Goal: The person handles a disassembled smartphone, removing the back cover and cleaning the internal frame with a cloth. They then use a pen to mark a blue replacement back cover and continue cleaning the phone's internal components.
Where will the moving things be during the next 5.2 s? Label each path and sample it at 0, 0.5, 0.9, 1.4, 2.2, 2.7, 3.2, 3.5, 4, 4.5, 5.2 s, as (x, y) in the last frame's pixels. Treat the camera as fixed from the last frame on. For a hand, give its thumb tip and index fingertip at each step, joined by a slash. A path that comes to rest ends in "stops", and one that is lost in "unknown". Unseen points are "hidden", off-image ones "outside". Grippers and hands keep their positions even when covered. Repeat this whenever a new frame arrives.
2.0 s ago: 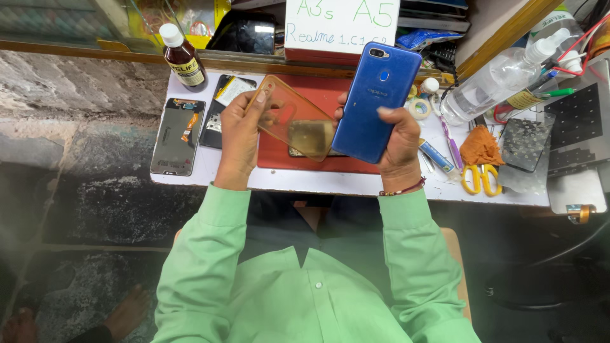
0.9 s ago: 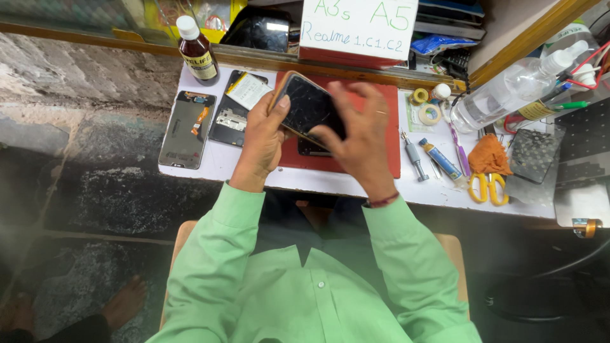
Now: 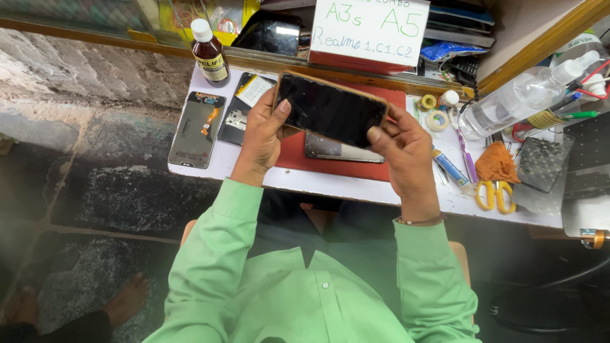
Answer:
blue Oppo smartphone with cracked screen: (331, 111) (333, 110) (315, 116) (294, 125) (301, 127) (304, 130) (325, 141) (326, 146) (335, 150) (343, 149) (335, 140)
translucent amber phone case: (331, 111) (333, 110) (315, 116) (294, 125) (301, 127) (304, 130) (327, 141) (328, 146) (335, 150) (343, 149) (335, 140)
left hand: (286, 101)/(293, 85) (289, 102)/(293, 82) (263, 87)/(281, 63) (235, 85)/(280, 55) (249, 91)/(301, 66) (263, 86)/(304, 67) (316, 96)/(319, 92) (326, 96)/(328, 93) (315, 105)/(331, 83) (319, 99)/(330, 95) (310, 98)/(317, 102)
right hand: (373, 132)/(378, 104) (365, 139)/(379, 113) (350, 153)/(359, 141) (366, 206)/(375, 199) (414, 274)/(430, 245) (333, 159)/(346, 114) (333, 138)/(313, 119) (350, 136)/(321, 126) (367, 133)/(315, 128) (379, 132)/(323, 127) (377, 130)/(320, 124)

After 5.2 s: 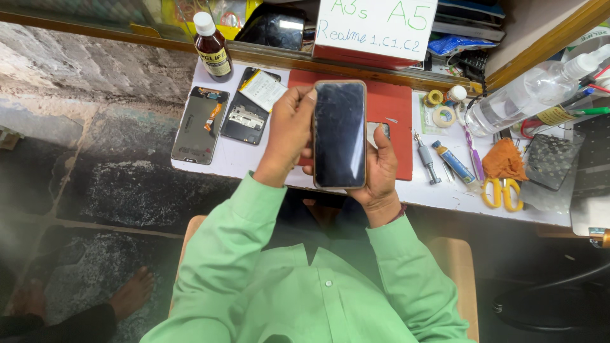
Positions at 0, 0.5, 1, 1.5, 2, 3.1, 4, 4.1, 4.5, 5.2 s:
blue Oppo smartphone with cracked screen: (339, 134) (341, 122) (342, 121) (341, 123) (346, 123) (342, 129) (308, 121) (311, 122) (318, 128) (319, 117)
translucent amber phone case: (339, 134) (341, 124) (342, 123) (341, 123) (346, 123) (344, 129) (308, 121) (311, 122) (318, 128) (319, 117)
left hand: (314, 91)/(321, 95) (309, 93)/(322, 92) (313, 93)/(322, 98) (312, 84)/(319, 71) (319, 83)/(326, 68) (336, 102)/(332, 76) (256, 92)/(327, 63) (261, 93)/(338, 65) (279, 101)/(347, 77) (274, 83)/(308, 55)
right hand: (383, 124)/(325, 118) (376, 110)/(323, 105) (379, 109)/(328, 104) (374, 117)/(326, 107) (376, 125)/(331, 112) (373, 119)/(347, 104) (300, 182)/(338, 138) (311, 183)/(352, 141) (302, 168)/(332, 124) (335, 161)/(343, 144)

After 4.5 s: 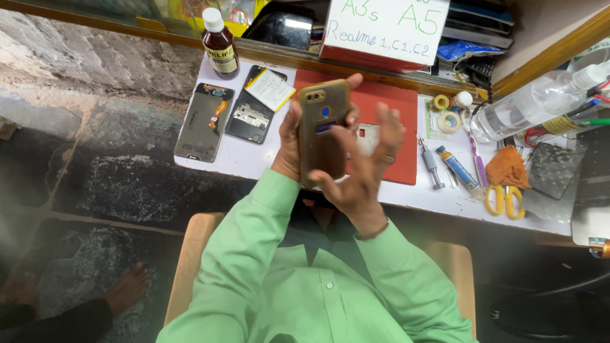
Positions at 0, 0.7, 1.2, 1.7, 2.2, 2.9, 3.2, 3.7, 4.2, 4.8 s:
blue Oppo smartphone with cracked screen: (324, 132) (325, 121) (355, 112) (358, 126) (336, 115) (339, 119) (330, 132) (325, 122) (324, 123) (330, 122)
translucent amber phone case: (324, 132) (325, 121) (355, 112) (357, 129) (336, 115) (339, 119) (330, 132) (324, 122) (324, 123) (332, 122)
left hand: (287, 105)/(354, 82) (282, 86)/(315, 59) (315, 110)/(309, 103) (321, 129)/(322, 101) (290, 106)/(295, 108) (296, 99)/(303, 91) (290, 98)/(303, 82) (295, 104)/(331, 93) (287, 99)/(338, 96) (324, 120)/(325, 104)
right hand: (308, 172)/(338, 128) (340, 165)/(348, 149) (395, 118)/(385, 110) (402, 122)/(385, 114) (382, 128)/(367, 145) (403, 127)/(360, 127) (367, 168)/(339, 140) (308, 171)/(352, 122) (328, 153)/(356, 122) (331, 156)/(350, 129)

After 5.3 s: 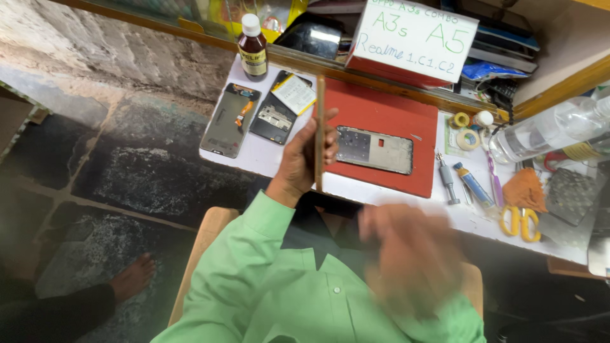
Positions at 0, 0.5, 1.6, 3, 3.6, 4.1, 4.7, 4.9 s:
blue Oppo smartphone with cracked screen: (320, 133) (287, 140) (272, 145) (282, 155) (309, 153) (310, 154) (309, 159) (312, 158)
translucent amber phone case: (320, 133) (287, 140) (272, 145) (282, 155) (310, 153) (312, 154) (313, 159) (317, 158)
left hand: (310, 120)/(337, 112) (264, 123)/(314, 121) (237, 126)/(312, 130) (268, 146)/(296, 136) (312, 158)/(296, 129) (317, 160)/(301, 132) (315, 162)/(311, 139) (319, 163)/(311, 136)
right hand: (366, 250)/(381, 230) outside (291, 320)/(277, 311) (315, 240)/(320, 222) (319, 203)/(323, 171) (315, 204)/(321, 174) (305, 210)/(318, 177) (314, 206)/(323, 178)

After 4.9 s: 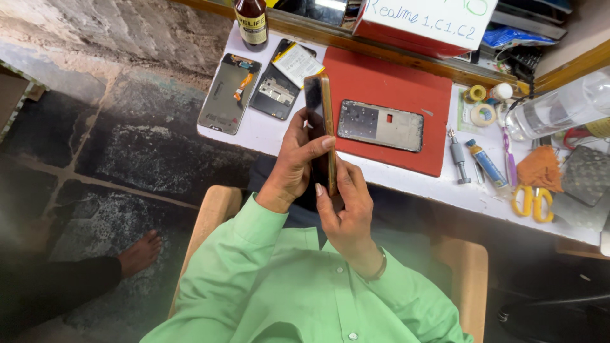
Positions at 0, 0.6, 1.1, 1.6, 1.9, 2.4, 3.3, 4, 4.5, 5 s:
blue Oppo smartphone with cracked screen: (321, 135) (328, 129) (217, 176) (211, 194) (258, 141) (311, 112) (314, 124) (180, 155) (201, 97) (209, 90)
translucent amber phone case: (327, 135) (333, 129) (217, 176) (211, 194) (258, 141) (311, 112) (314, 124) (180, 155) (202, 97) (209, 90)
white phone battery with yellow edges: (296, 64) (296, 64) (296, 64) (288, 65) (288, 56) (294, 52) (311, 68) (294, 61) (293, 62) (290, 66)
left hand: (329, 141)/(321, 111) (341, 141)/(321, 99) (206, 188)/(230, 142) (194, 172)/(239, 162) (260, 102)/(271, 89) (300, 61)/(296, 55) (309, 72)/(313, 67) (153, 143)/(189, 146) (191, 86)/(193, 86) (200, 80)/(199, 78)
right hand: (322, 186)/(333, 156) (336, 181)/(343, 149) (299, 86)/(307, 77) (294, 65)/(313, 44) (307, 57)/(309, 51) (308, 58)/(318, 46) (320, 72)/(327, 69) (303, 56)/(314, 49) (300, 62)/(315, 54) (286, 91)/(307, 49)

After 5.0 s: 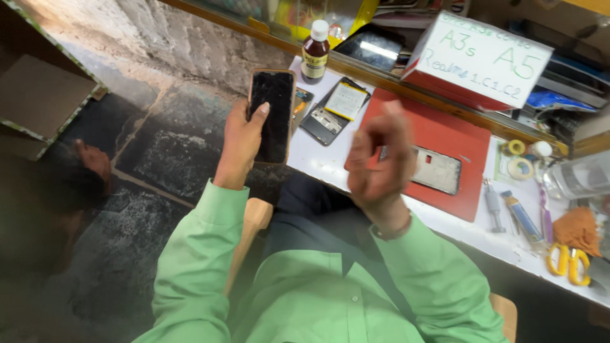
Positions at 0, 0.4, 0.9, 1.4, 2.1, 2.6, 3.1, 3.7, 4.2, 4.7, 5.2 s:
blue Oppo smartphone with cracked screen: (271, 116) (272, 119) (278, 122) (309, 157) hidden hidden hidden hidden hidden hidden hidden
translucent amber phone case: (271, 116) (272, 119) (278, 122) (310, 159) hidden hidden hidden hidden hidden hidden hidden
silver and black phone internal frame: (423, 168) (423, 168) (423, 168) (423, 168) (423, 168) (423, 168) (423, 168) (423, 168) (434, 182) (421, 179) (421, 178)
left hand: (266, 107)/(264, 105) (270, 108)/(268, 109) (274, 110)/(274, 107) (311, 142)/(324, 137) (299, 133)/(318, 137) (288, 145)/(308, 149) (315, 164)/(322, 155) (381, 189)/(386, 140) (398, 178)/(396, 151) (399, 154)/(393, 151) (390, 150)/(389, 150)
right hand: (353, 128)/(383, 98) (300, 285)/(291, 247) (299, 316)/(282, 285) (344, 169)/(331, 152) outside unknown

